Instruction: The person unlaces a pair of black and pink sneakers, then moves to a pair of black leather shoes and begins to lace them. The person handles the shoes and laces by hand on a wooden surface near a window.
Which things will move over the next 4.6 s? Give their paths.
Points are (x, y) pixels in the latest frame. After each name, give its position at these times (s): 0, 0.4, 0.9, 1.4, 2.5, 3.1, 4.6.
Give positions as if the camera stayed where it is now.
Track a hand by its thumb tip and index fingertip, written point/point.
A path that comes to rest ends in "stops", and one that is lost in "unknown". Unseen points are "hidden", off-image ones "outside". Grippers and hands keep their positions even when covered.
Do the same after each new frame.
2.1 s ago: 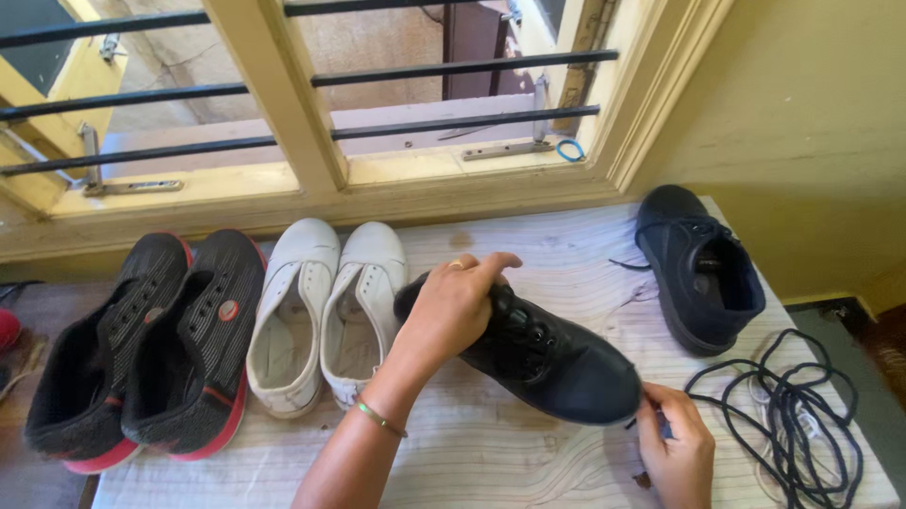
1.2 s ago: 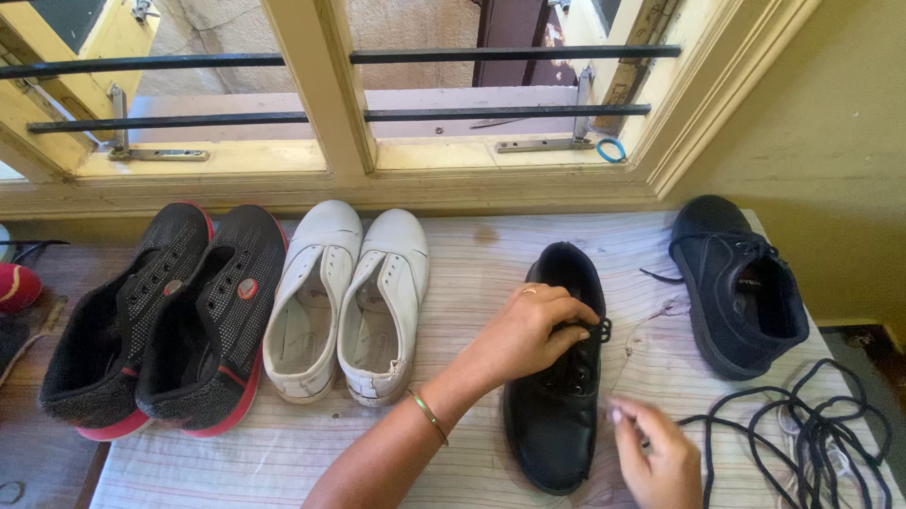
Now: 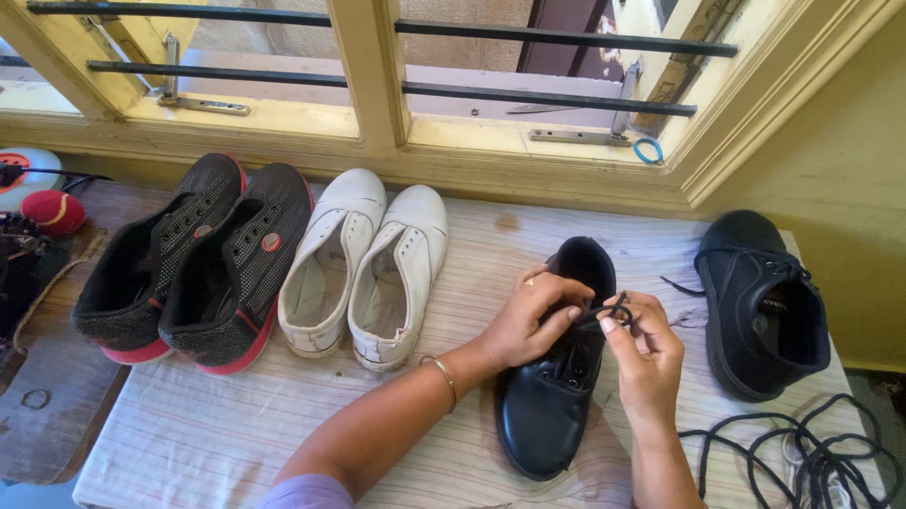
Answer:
black shoelace: (603, 315) (610, 319) (606, 323) (597, 340) (606, 317) (609, 335) (572, 328)
left hand: (569, 311)/(582, 292) (583, 338)/(574, 323) (580, 329)/(576, 320) (573, 325)/(579, 319) (578, 331)/(574, 320) (574, 327)/(572, 322) (531, 272)/(534, 287)
right hand: (608, 324)/(607, 316) (647, 314)/(647, 298) (663, 323)/(648, 294) (654, 312)/(654, 305) (659, 307)/(655, 306) (904, 364)/outside (604, 322)/(592, 312)

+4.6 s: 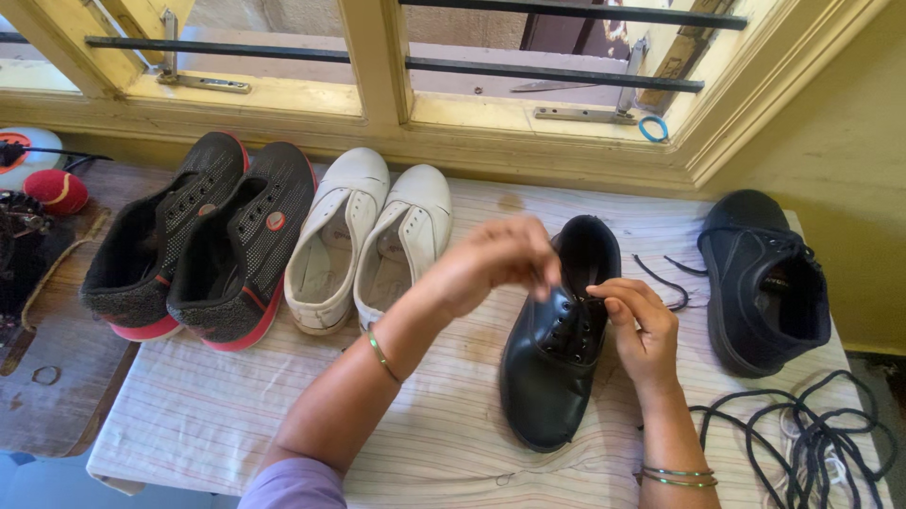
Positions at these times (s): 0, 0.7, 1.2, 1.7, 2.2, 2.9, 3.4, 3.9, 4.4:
black shoelace: (575, 300) (577, 299) (592, 294) (593, 300) (584, 309) stops
left hand: (535, 243)/(537, 259) (563, 270)/(570, 260) (581, 313)/(584, 308) (568, 305)/(575, 299) (576, 311)/(576, 301) (578, 309)/(577, 301) (576, 306)/(573, 294) stops
right hand: (607, 297)/(595, 288) (604, 297)/(599, 287) (601, 295)/(597, 288) (605, 308)/(615, 309) (585, 317)/(593, 307) (590, 314)/(594, 303) (593, 318)/(596, 314) (586, 315)/(595, 306) (590, 311)/(598, 304)

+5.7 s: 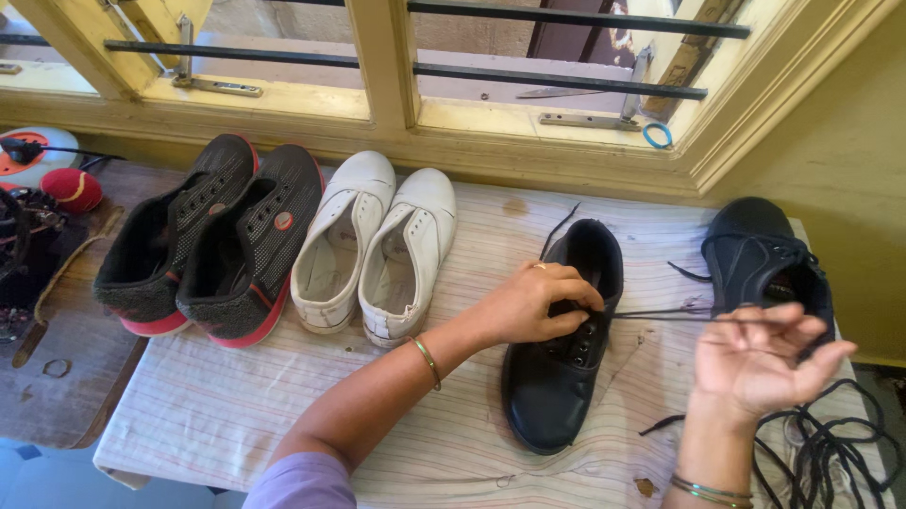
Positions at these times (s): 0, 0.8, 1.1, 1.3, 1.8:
black shoelace: (623, 314) (599, 329) (582, 317) (570, 302) (582, 306)
left hand: (578, 321)/(593, 311) (570, 291)/(575, 291) (552, 253)/(558, 253) (499, 198)/(505, 192) (552, 267)/(544, 256)
right hand: (839, 343)/(795, 330) (870, 360)/(842, 324) (678, 296)/(671, 296) (656, 287)/(658, 271) (624, 313)/(610, 293)

